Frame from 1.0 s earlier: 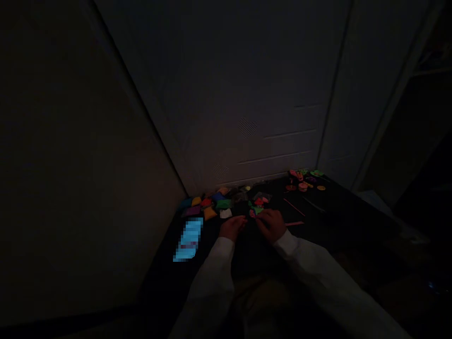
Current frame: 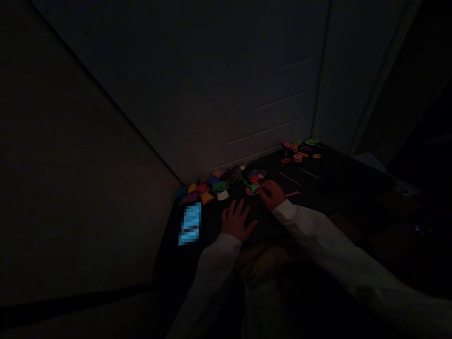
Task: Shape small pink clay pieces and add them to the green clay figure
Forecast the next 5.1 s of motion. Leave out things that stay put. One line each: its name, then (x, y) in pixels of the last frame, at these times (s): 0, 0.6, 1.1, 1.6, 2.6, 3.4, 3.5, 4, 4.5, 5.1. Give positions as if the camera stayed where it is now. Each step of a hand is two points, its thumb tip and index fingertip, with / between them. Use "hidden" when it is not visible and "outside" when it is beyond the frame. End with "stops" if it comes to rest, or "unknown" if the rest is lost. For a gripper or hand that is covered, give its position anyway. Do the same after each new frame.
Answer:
left hand: (255, 223)/(250, 208) (258, 229)/(253, 211) (231, 207)/(231, 201) (218, 206)/(221, 204) (219, 207)/(222, 205) (221, 207)/(223, 205) stops
right hand: (260, 190)/(257, 189) (260, 191)/(257, 189) (255, 206)/(249, 199) (253, 222)/(246, 209) (251, 211)/(253, 208) (251, 225)/(247, 209) (251, 225)/(247, 209) (251, 226)/(247, 209) (252, 225)/(247, 208) (253, 219)/(248, 204)

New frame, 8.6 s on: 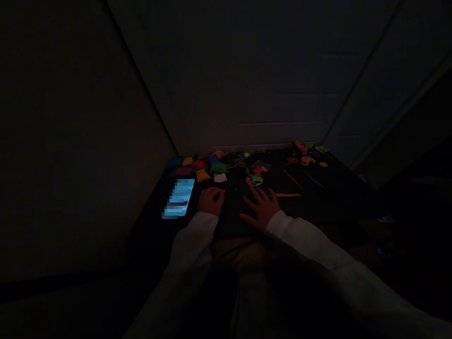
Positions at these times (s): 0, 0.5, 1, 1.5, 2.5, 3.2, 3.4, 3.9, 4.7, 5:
flat pink sculpting knife: (287, 195) (287, 195) (287, 195) (287, 195) (281, 191) (259, 196) (257, 196) stops
left hand: (224, 192)/(225, 192) (225, 193)/(225, 192) (225, 193)/(225, 192) (227, 194)/(228, 193) (248, 200)/(249, 198) stops
right hand: (244, 216)/(246, 197) (245, 215)/(247, 197) (245, 217)/(245, 198) (247, 214)/(248, 197) (284, 193)/(284, 193) (262, 200)/(259, 197) (261, 202)/(259, 200) (260, 204)/(260, 203) (262, 203)/(259, 199) (260, 205)/(259, 203)

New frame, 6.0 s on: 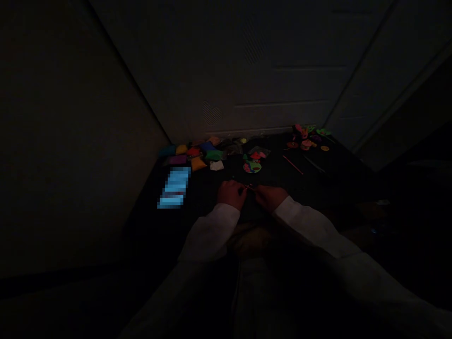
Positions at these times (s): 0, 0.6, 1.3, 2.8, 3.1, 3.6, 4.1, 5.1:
flat pink sculpting knife: (253, 188) (259, 186) (247, 191) (273, 178) (279, 180) (289, 184) hidden hidden
tiny pink clay piece: hidden (250, 184) (250, 184) (250, 184) (249, 184) (248, 183) (258, 173) (257, 180)
left hand: (245, 189)/(244, 189) (237, 189)/(235, 189) (239, 191)/(238, 189) (227, 189)/(227, 187) stops
right hand: (256, 195)/(256, 194) (265, 193)/(262, 188) (252, 197)/(251, 192) (277, 186)/(275, 180) (253, 186)/(252, 184) (251, 184)/(251, 185) (261, 178)/(258, 172) (257, 181)/(258, 180)

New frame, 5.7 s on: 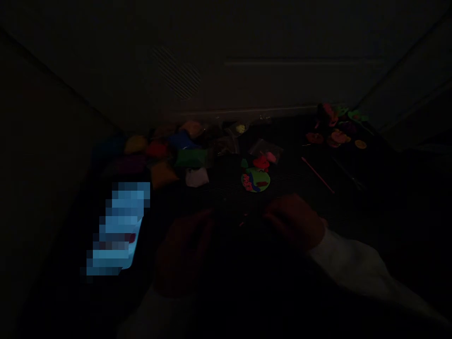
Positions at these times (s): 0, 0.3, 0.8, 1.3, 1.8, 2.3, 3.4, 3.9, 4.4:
left hand: (210, 227)/(208, 212) (202, 224)/(203, 209) (213, 215)/(211, 204) (214, 218)/(211, 206) (209, 219)/(212, 208) (208, 221)/(212, 209) unknown
right hand: (268, 218)/(265, 212) (265, 218)/(266, 215) (267, 213)/(264, 212) (267, 211)/(263, 209) (268, 212)/(262, 208) (266, 211)/(265, 210) (260, 215)/(252, 212) (257, 214)/(251, 212) (269, 210)/(259, 204)

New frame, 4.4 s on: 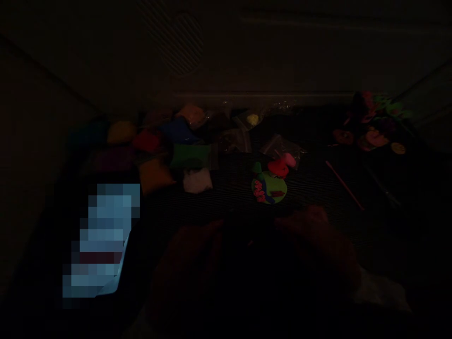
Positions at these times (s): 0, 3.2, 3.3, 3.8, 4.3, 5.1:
left hand: (216, 237)/(222, 222) (230, 241)/(225, 220) unknown
right hand: (290, 234)/(277, 226) (271, 239)/(266, 230) (270, 235)/(266, 227) (269, 237)/(265, 225) (271, 236)/(266, 224) (285, 240)/(279, 229)

